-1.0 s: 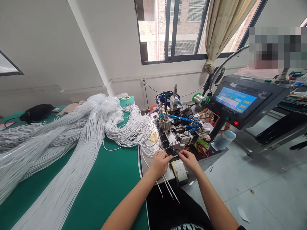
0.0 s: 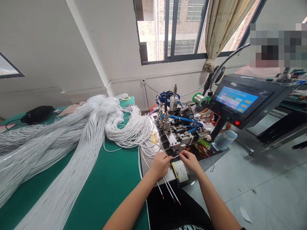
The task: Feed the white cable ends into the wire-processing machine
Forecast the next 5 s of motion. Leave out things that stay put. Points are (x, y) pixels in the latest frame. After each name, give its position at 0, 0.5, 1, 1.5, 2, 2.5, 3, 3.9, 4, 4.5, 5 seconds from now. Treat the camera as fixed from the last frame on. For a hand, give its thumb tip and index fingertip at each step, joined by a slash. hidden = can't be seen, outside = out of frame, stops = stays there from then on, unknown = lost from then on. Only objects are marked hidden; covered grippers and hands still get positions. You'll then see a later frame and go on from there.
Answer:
right hand: (179, 154)/(180, 157) (180, 154)/(180, 157) (179, 153)/(180, 157) (179, 153)/(180, 157) (179, 153)/(181, 157) (178, 153)/(181, 157) (178, 153)/(181, 157) (178, 153)/(182, 158) (178, 153)/(182, 158) (180, 153)/(183, 159) (175, 193)/(178, 195)

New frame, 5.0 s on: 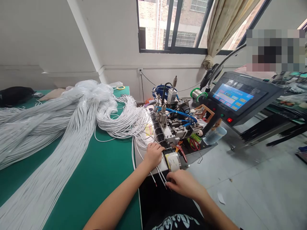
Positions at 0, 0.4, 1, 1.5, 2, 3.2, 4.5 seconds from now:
white cable with red tip: (164, 177) (166, 176) (174, 161) (174, 156) (173, 154) (169, 153) (167, 148)
white cable with red tip: (162, 178) (161, 181) (167, 179) (171, 175) (171, 170) (168, 169) (168, 169)
white cable with red tip: (153, 179) (152, 183) (164, 177) (174, 168) (175, 160) (171, 156) (171, 158)
left hand: (159, 152)/(165, 150) (159, 152)/(165, 150) (167, 157)/(169, 154) (169, 158)/(170, 155) (166, 155)/(164, 157) (164, 153)/(163, 155) (161, 151)/(166, 148)
right hand: (167, 181)/(169, 183) (172, 183)/(175, 187) (182, 164)/(180, 164) (183, 156)/(180, 155) (181, 153)/(177, 152) (177, 152)/(173, 152) (173, 145)/(174, 150)

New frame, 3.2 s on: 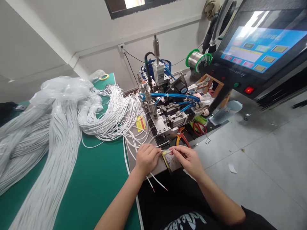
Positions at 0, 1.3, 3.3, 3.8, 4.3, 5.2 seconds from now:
white cable with red tip: (165, 151) (163, 144) (160, 150) (160, 150) (155, 142) (165, 153)
white cable with red tip: (159, 183) (158, 186) (144, 200) (144, 200) (144, 200) (137, 215)
white cable with red tip: (151, 184) (146, 197) outside outside outside outside
left hand: (159, 151)/(159, 153) (156, 149)/(162, 144) unknown
right hand: (174, 151)/(170, 150) (170, 139)/(173, 144) (184, 157)/(182, 161) (185, 158)/(185, 163) (186, 154)/(187, 152) (167, 167)/(169, 161)

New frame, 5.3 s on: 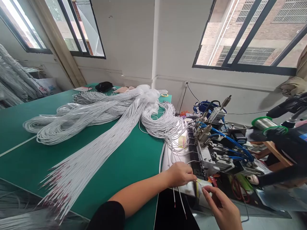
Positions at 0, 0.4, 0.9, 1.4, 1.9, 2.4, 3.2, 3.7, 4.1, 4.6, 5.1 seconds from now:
white cable with red tip: (199, 183) (199, 183) (200, 179) (200, 180) (199, 177) (200, 178) (200, 173) (199, 175) (198, 174) hidden hidden
white cable with red tip: (182, 203) (182, 203) (182, 199) (182, 199) (182, 198) (182, 200) (182, 203) (181, 202) (181, 202) (181, 202) (198, 191)
white cable with red tip: (174, 197) (175, 194) (176, 190) (176, 190) (177, 188) (176, 189) (174, 193) (175, 193) (176, 194) (178, 194) (175, 193)
left hand: (194, 180)/(195, 179) (196, 184)/(196, 182) (195, 176)/(196, 175) (194, 178)/(194, 178) (194, 174)/(190, 175) (194, 174)/(194, 174) (188, 172)/(196, 173) (188, 171)/(195, 173) (187, 171)/(193, 167) (189, 171)/(196, 170) (194, 176)/(200, 174)
right hand: (204, 192)/(203, 191) (203, 188)/(202, 185) (206, 184)/(205, 185) (206, 180)/(205, 179) (208, 179)/(204, 176) (206, 179)/(204, 179) (207, 173)/(209, 180) (208, 173)/(209, 181) (213, 181)/(213, 190) (198, 205)/(197, 211) (207, 199)/(204, 205)

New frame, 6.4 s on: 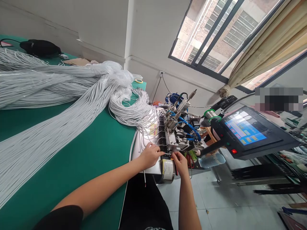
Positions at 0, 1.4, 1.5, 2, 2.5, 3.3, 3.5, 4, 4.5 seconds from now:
white cable with red tip: (145, 179) (145, 176) (145, 176) (167, 157) (167, 156) (168, 154) (167, 154) (166, 155) (165, 152)
left hand: (158, 154)/(164, 154) (158, 154)/(163, 152) (158, 154)/(164, 152) (163, 155)/(165, 154) (162, 155)/(163, 156) (158, 154)/(165, 154) (158, 154)/(164, 154) (157, 155)/(162, 154) (150, 142)/(151, 141)
right hand: (172, 154)/(172, 157) (145, 187)/(144, 176) (144, 186)/(141, 181) (173, 161)/(172, 158) (174, 155)/(172, 154) (172, 154)/(172, 157) (172, 154)/(173, 158) (173, 154)/(170, 159) (179, 164)/(177, 167)

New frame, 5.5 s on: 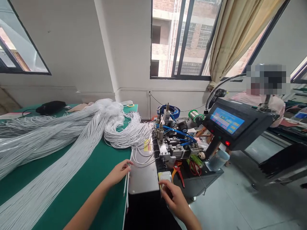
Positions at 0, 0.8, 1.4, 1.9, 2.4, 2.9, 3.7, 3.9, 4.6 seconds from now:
white cable with red tip: (126, 183) (157, 165) (160, 164) (162, 166) (162, 165) (162, 165) (158, 164) (158, 164) hidden
white cable with red tip: (128, 188) (153, 162) (154, 175) (156, 178) (156, 177) (156, 177) (155, 174) (156, 177) (161, 164)
left hand: (131, 167)/(133, 164) (151, 166)/(152, 165) (156, 167)/(159, 166) (152, 170)/(161, 167) (152, 170)/(162, 165) (152, 171)/(162, 166) (151, 169)/(158, 163) (153, 170)/(158, 168) (155, 165)/(157, 162)
right hand: (162, 191)/(158, 186) (164, 166)/(162, 164) (166, 162)/(164, 161) (167, 165)/(167, 168) (167, 163)/(169, 168) (167, 164)/(170, 168) (171, 168)/(171, 173) (160, 178)/(160, 173) (166, 165)/(166, 166)

